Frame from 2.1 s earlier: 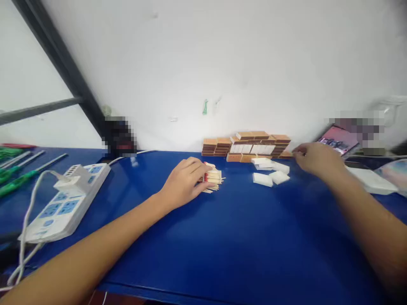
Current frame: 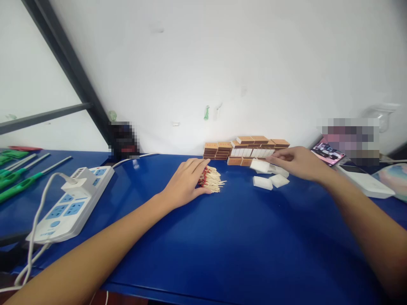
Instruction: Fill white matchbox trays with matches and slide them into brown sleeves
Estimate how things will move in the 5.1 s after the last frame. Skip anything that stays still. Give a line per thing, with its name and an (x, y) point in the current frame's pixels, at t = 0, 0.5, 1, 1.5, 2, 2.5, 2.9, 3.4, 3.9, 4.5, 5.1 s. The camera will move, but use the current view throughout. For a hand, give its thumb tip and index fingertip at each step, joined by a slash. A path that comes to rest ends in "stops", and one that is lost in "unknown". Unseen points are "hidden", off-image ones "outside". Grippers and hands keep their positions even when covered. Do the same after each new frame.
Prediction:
white matchbox tray: (238, 175) (251, 176) stops
white matchbox tray: hidden hidden hidden hidden hidden hidden (211, 176) (218, 183) (218, 184) (218, 183) (214, 185)
brown matchbox sleeve: (211, 144) (210, 145) (209, 140) (214, 176) (217, 179) (212, 176) (221, 175) (306, 134) (292, 155) hidden hidden
left hand: (213, 192)/(213, 161) (213, 191)/(214, 170) (216, 190)/(213, 167) (221, 187)/(218, 172) (222, 190)/(219, 173) (217, 184)/(218, 169) (216, 186)/(215, 169) (221, 193)/(219, 178) (220, 193)/(218, 178) (219, 194)/(220, 175) (219, 204)/(223, 173)

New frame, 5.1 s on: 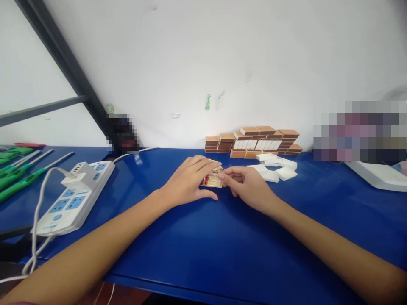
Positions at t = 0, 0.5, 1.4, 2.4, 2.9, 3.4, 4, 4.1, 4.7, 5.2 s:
white matchbox tray: (214, 179) (211, 177) (296, 140) (287, 161) stops
brown matchbox sleeve: (227, 136) (227, 136) (227, 136) (227, 136) (227, 136) (221, 138) (214, 165) (212, 164) (224, 170) (289, 126)
left hand: (220, 199)/(224, 166) (218, 198)/(221, 159) (218, 197)/(220, 156) (217, 197)/(220, 157) (218, 198)/(221, 157) (221, 196)/(217, 149) (219, 175)/(215, 163) (217, 174)/(215, 161) (220, 182)/(221, 164) (217, 179)/(216, 163)
right hand: (217, 175)/(218, 181) (220, 181)/(217, 179) (304, 139)/(305, 141) (344, 137)/(366, 118) (232, 143)/(229, 139) (224, 142)/(219, 142) (229, 172)/(220, 164) (227, 170)/(226, 161) (227, 166)/(227, 177) (293, 126)/(296, 128)

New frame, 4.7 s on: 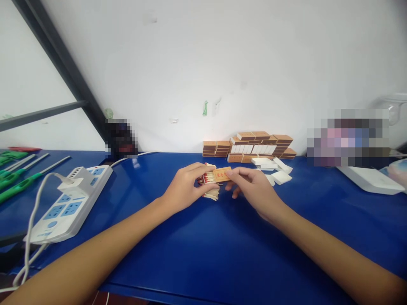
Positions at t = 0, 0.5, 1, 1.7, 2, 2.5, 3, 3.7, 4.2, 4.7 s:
white matchbox tray: (208, 177) (213, 174) (215, 178) (215, 177) (217, 179) (214, 179) (214, 172) (214, 174) (248, 161) (249, 162)
brown matchbox sleeve: (222, 175) (284, 132) (294, 150) (296, 143) hidden hidden hidden hidden hidden hidden
left hand: (218, 186)/(219, 169) (215, 183)/(214, 167) (216, 186)/(216, 170) (217, 186)/(217, 169) (217, 187)/(219, 169) (218, 202)/(221, 165) (215, 202)/(219, 161) (217, 203)/(220, 161) (218, 207)/(218, 159) (219, 207)/(221, 161)
right hand: (225, 170)/(225, 181) (287, 132)/(291, 134) (300, 147)/(303, 149) (295, 143)/(295, 139) (237, 161)/(239, 173) (221, 174)/(221, 183) (220, 176)/(217, 175) (225, 179)/(217, 172) (252, 158)/(255, 165) unknown

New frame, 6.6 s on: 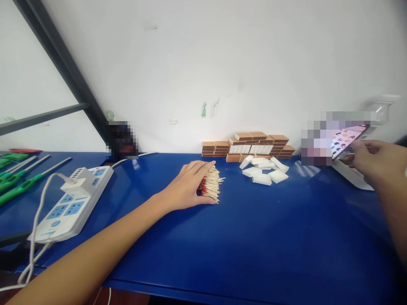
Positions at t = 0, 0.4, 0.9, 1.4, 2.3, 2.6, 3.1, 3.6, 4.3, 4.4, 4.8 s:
white matchbox tray: hidden hidden hidden hidden hidden hidden (200, 178) (202, 178) (212, 173) (213, 173) (217, 177)
brown matchbox sleeve: (222, 143) (222, 143) (222, 143) (220, 144) (219, 143) (224, 143) (210, 174) (213, 175) (248, 153) (275, 137) (296, 145)
left hand: (217, 205)/(220, 162) (217, 205)/(220, 163) (218, 206)/(222, 166) (220, 212)/(224, 173) (218, 210)/(224, 172) (222, 202)/(217, 166) (218, 183)/(217, 170) (217, 184)/(216, 168) (215, 181)/(212, 166) (215, 182)/(212, 167) (219, 187)/(216, 171)
right hand: (349, 145)/(347, 146) (355, 146)/(351, 148) (251, 141)/(249, 144) (220, 147)/(220, 144) (224, 141)/(223, 146) (228, 146)/(223, 144) (226, 181)/(214, 171) (223, 178)/(221, 178) (255, 150)/(256, 157) (283, 139)/(282, 143) (300, 146)/(306, 145)

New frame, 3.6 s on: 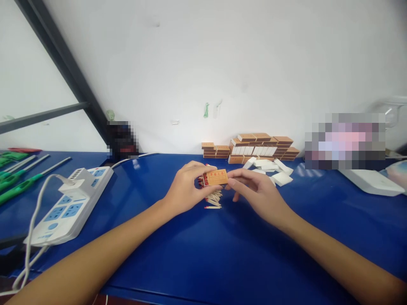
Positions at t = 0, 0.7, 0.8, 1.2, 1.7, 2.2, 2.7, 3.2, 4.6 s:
white matchbox tray: (205, 180) (216, 174) (217, 175) (221, 179) (221, 181) (218, 181) (218, 182) (217, 177) (214, 172)
brown matchbox sleeve: (217, 177) (253, 154) (282, 138) (302, 147) (302, 147) hidden hidden hidden hidden
left hand: (220, 186)/(219, 170) (218, 183)/(215, 168) (218, 184)/(215, 168) (222, 189)/(219, 172) (222, 192)/(220, 176) (221, 191)/(220, 174) (220, 192)/(221, 172) (221, 205)/(222, 164) (220, 204)/(220, 160)
right hand: (226, 180)/(224, 180) (260, 152)/(261, 159) (289, 140)/(287, 144) (305, 147)/(311, 146) (298, 150)/(302, 143) (226, 173)/(232, 191) (223, 177)/(228, 190) (223, 171)/(223, 180) (224, 175)/(218, 169)

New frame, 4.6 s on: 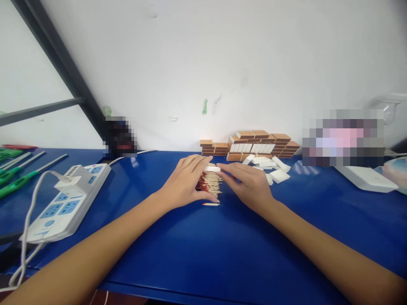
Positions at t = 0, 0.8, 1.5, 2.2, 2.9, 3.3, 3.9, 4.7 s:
white matchbox tray: (212, 169) (303, 143) (296, 154) (287, 168) stops
white matchbox tray: hidden hidden hidden hidden (201, 173) (208, 172) (212, 168) (217, 175)
brown matchbox sleeve: (206, 141) (206, 141) (206, 141) (207, 148) (212, 171) (219, 170) (243, 180) (300, 142)
left hand: (217, 201)/(218, 157) (218, 188)/(214, 155) (212, 182)/(210, 164) (205, 166)/(201, 153) (215, 179)/(213, 164) (215, 181)/(213, 165) (212, 177)/(211, 163) (218, 183)/(217, 167)
right hand: (222, 173)/(215, 166) (313, 142)/(313, 149) (230, 147)/(229, 144) (209, 149)/(211, 146) (219, 175)/(220, 167) (227, 166)/(232, 162) (249, 172)/(246, 167) (297, 137)/(300, 141)

